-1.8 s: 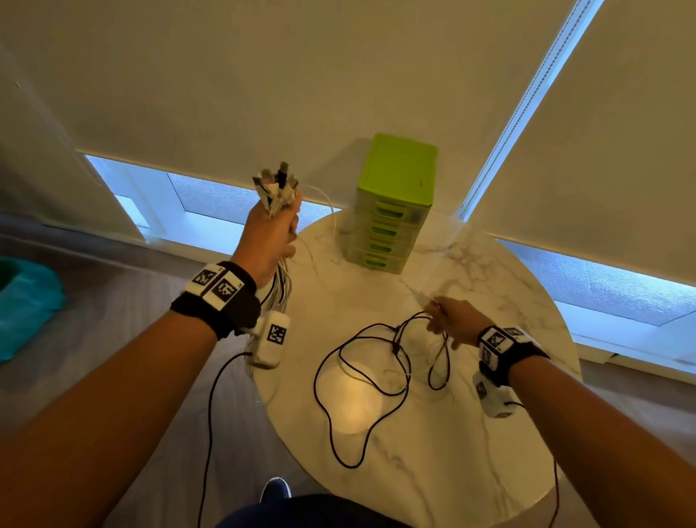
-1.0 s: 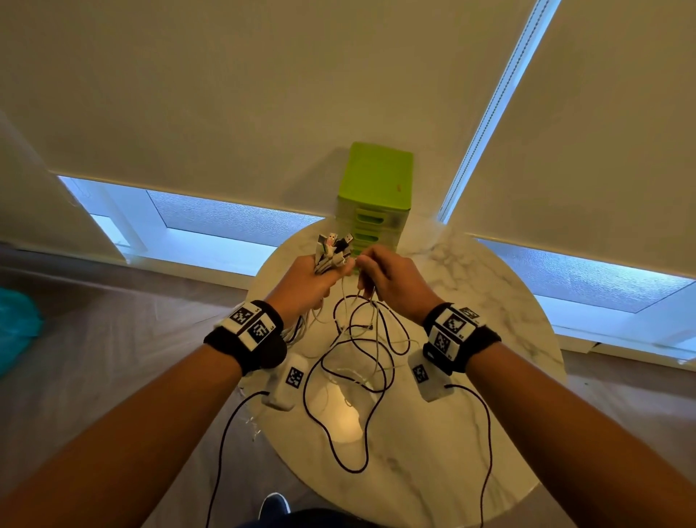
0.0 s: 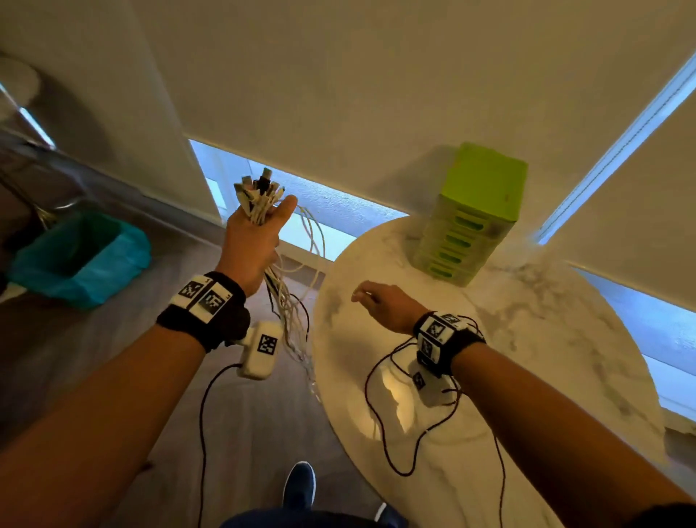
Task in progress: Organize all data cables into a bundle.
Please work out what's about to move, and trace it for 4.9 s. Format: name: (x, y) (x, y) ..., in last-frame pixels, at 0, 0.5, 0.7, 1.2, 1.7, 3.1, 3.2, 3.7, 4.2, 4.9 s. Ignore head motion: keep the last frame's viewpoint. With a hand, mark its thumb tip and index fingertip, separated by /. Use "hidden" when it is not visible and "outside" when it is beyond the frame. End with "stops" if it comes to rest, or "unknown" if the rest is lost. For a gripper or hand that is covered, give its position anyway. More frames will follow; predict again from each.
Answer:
bundle of data cables: (266, 234) (118, 257) (133, 264) (123, 245) (174, 249) (247, 222) (272, 213) (380, 256) (456, 286) (487, 304)
white data cable: hidden hidden hidden hidden hidden hidden hidden hidden (477, 373) (502, 380)
left hand: (290, 198)/(282, 215) (130, 215)/(128, 234) (161, 237)/(154, 254) (139, 205)/(137, 240) (194, 212)/(202, 230) (229, 168)/(214, 211) (265, 159)/(246, 200) (413, 234)/(394, 250) (480, 276)/(482, 299) (503, 295)/(503, 307)
right hand: (358, 293)/(355, 302) (252, 339)/(259, 335) (202, 286)/(213, 247) (229, 311)/(236, 321) (191, 311)/(192, 286) (295, 275)/(303, 288) (279, 310)/(294, 317) (377, 390)/(379, 348) (497, 352)/(492, 344) (555, 324)/(544, 326)

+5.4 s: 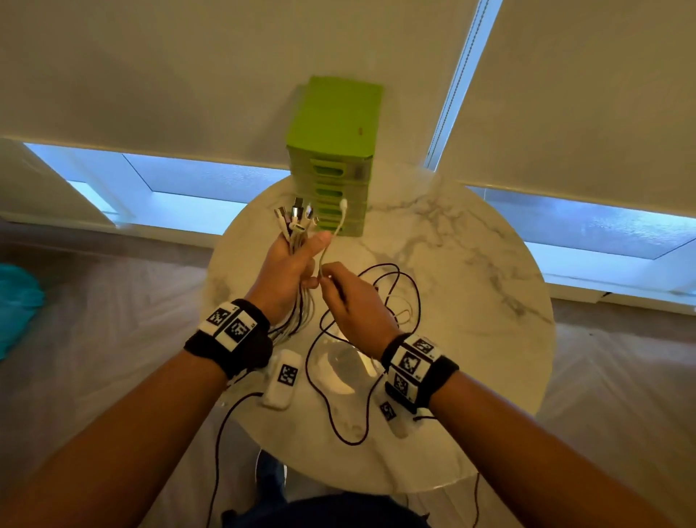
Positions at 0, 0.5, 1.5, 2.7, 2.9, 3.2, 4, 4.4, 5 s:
bundle of data cables: (295, 250) (255, 233) (262, 225) (212, 208) (234, 221) (199, 235) (44, 274) outside outside
white data cable: (326, 261) (283, 272) (300, 227) (314, 211) (299, 232) (237, 252) (143, 279) outside outside
left hand: (329, 232)/(320, 243) (273, 211)/(277, 229) (290, 199)/(276, 233) (234, 173)/(233, 199) (260, 193)/(265, 211) (228, 202)/(228, 219) (62, 232)/(66, 237) outside outside
right hand: (324, 281)/(317, 283) (286, 279)/(291, 283) (304, 228)/(308, 250) (372, 244)/(371, 260) (312, 246)/(311, 262) (251, 262)/(251, 276) (195, 292)/(203, 291) (34, 383)/(50, 328) outside

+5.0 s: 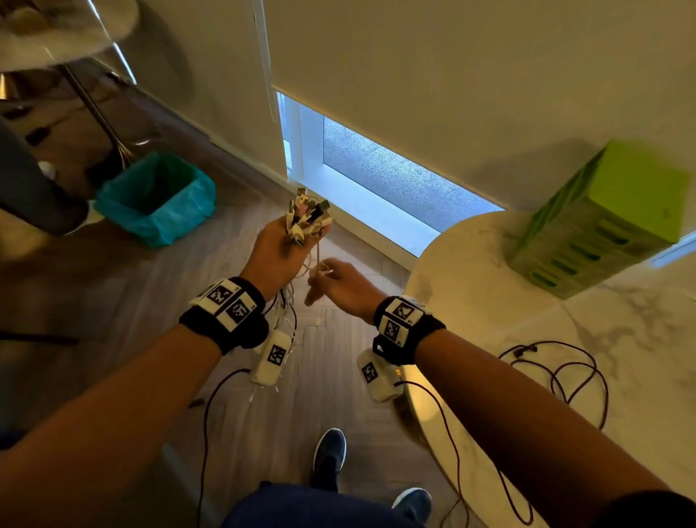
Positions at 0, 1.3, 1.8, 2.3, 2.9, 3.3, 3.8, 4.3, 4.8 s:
bundle of data cables: (301, 240) (267, 218) (357, 248) (440, 217) (548, 297) (539, 308) (528, 313) (529, 307) (522, 298)
black data cable: (560, 386) (560, 386) (560, 386) (560, 386) (560, 386) (560, 386) (576, 417) (664, 428) (682, 444)
white data cable: (315, 272) (338, 273) hidden hidden hidden hidden hidden hidden hidden
left hand: (321, 227)/(319, 235) (294, 187)/(299, 207) (398, 212)/(372, 241) (509, 182)/(460, 199) (590, 285)/(577, 300) (561, 299)/(554, 313) (547, 306)/(545, 312) (549, 301)/(540, 311) (550, 288)/(540, 301)
right hand: (310, 277)/(310, 283) (389, 333)/(397, 323) (316, 320)/(332, 324) (384, 338)/(400, 348) (497, 387)/(492, 369) (560, 364)/(543, 348) (549, 353)/(547, 346) (598, 313)/(595, 316) (541, 314)/(540, 314)

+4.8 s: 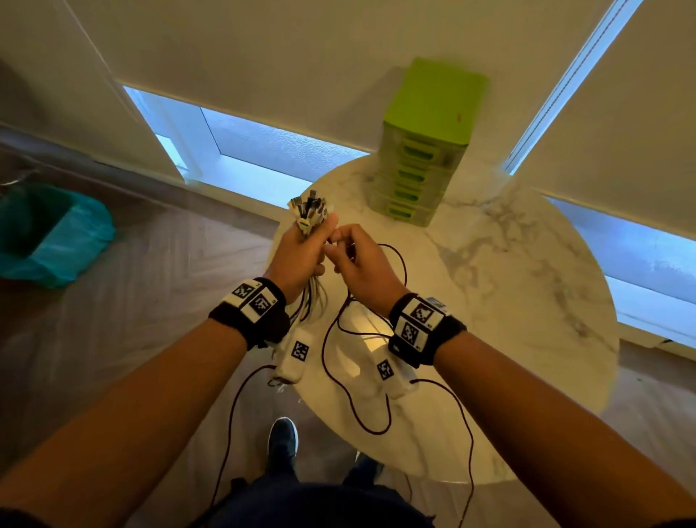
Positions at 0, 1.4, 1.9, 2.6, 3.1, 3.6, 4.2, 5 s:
bundle of data cables: (309, 234) (287, 205) (245, 189) (289, 208) (258, 189) (264, 208) (190, 200) (12, 235)
black data cable: (364, 327) (278, 331) (273, 333) (283, 287) (281, 260) (234, 245) (207, 241) (17, 270)
left hand: (333, 217)/(327, 233) (312, 191)/(299, 208) (256, 154)/(261, 163) (313, 193)/(307, 207) (274, 165)/(279, 178) (298, 195)/(297, 205) (206, 160)/(208, 184) (34, 203)/(52, 220)
right hand: (330, 244)/(333, 245) (311, 246)/(315, 262) (326, 286)/(335, 336) (334, 201)/(337, 222) (329, 289)/(331, 302) (298, 218)/(294, 227) (324, 295)/(328, 300) (210, 281)/(206, 275)

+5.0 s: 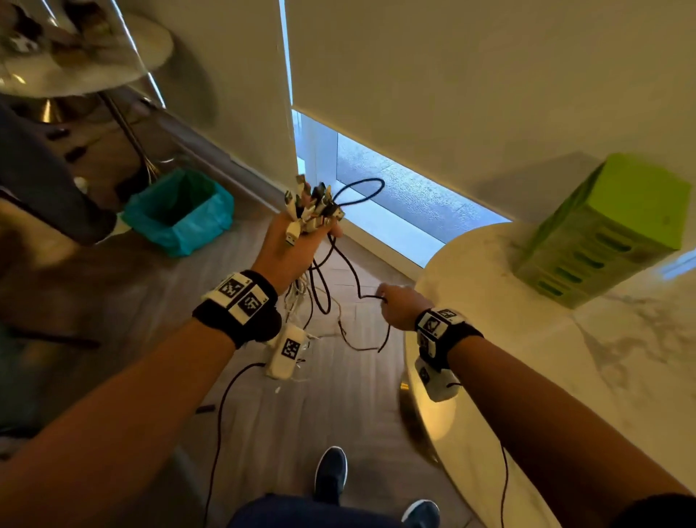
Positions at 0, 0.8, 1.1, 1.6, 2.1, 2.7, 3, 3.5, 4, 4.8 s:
bundle of data cables: (304, 234) (335, 239) (348, 234) (347, 222) (355, 225) (370, 217) (426, 231) (553, 255) (640, 270) (587, 268)
black data cable: (343, 272) (371, 292) (377, 285) (352, 285) (363, 284) (385, 328) (415, 344) hidden hidden hidden
left hand: (329, 214)/(335, 230) (360, 218)/(362, 220) (381, 229)/(381, 223) (374, 201)/(371, 216) (382, 200)/(384, 206) (405, 176)/(396, 210) (460, 204)/(472, 216) (575, 271)/(557, 243) (546, 364)/(535, 354) (545, 347)/(542, 310)
right hand: (384, 305)/(375, 298) (382, 295)/(404, 239) (390, 236)/(387, 240) (412, 297)/(404, 295) (382, 239)/(382, 250) (407, 303)/(424, 268) (395, 262)/(391, 261) (528, 227)/(526, 250) (685, 199)/(657, 246) (581, 225)/(555, 262)

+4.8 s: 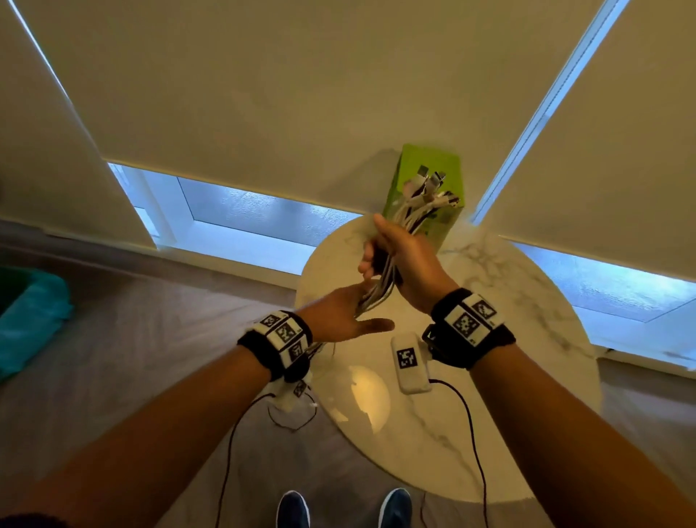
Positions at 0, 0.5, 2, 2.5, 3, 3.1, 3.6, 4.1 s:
bundle of data cables: (396, 248) (471, 266) (470, 290) (477, 282) (453, 293) (450, 289) (443, 283) (464, 268)
left hand: (393, 322)/(386, 290) (456, 336)/(445, 333) (456, 281)/(456, 277) (435, 278)/(432, 284) (445, 253)/(449, 248) (445, 252)/(452, 247) (484, 263)/(460, 232) (493, 261)/(449, 217)
right hand: (376, 217)/(368, 253) (465, 213)/(470, 242) (449, 298)/(451, 282) (461, 277)/(473, 287) (418, 299)/(424, 270) (415, 301)/(415, 282) (421, 296)/(418, 301) (437, 272)/(437, 282)

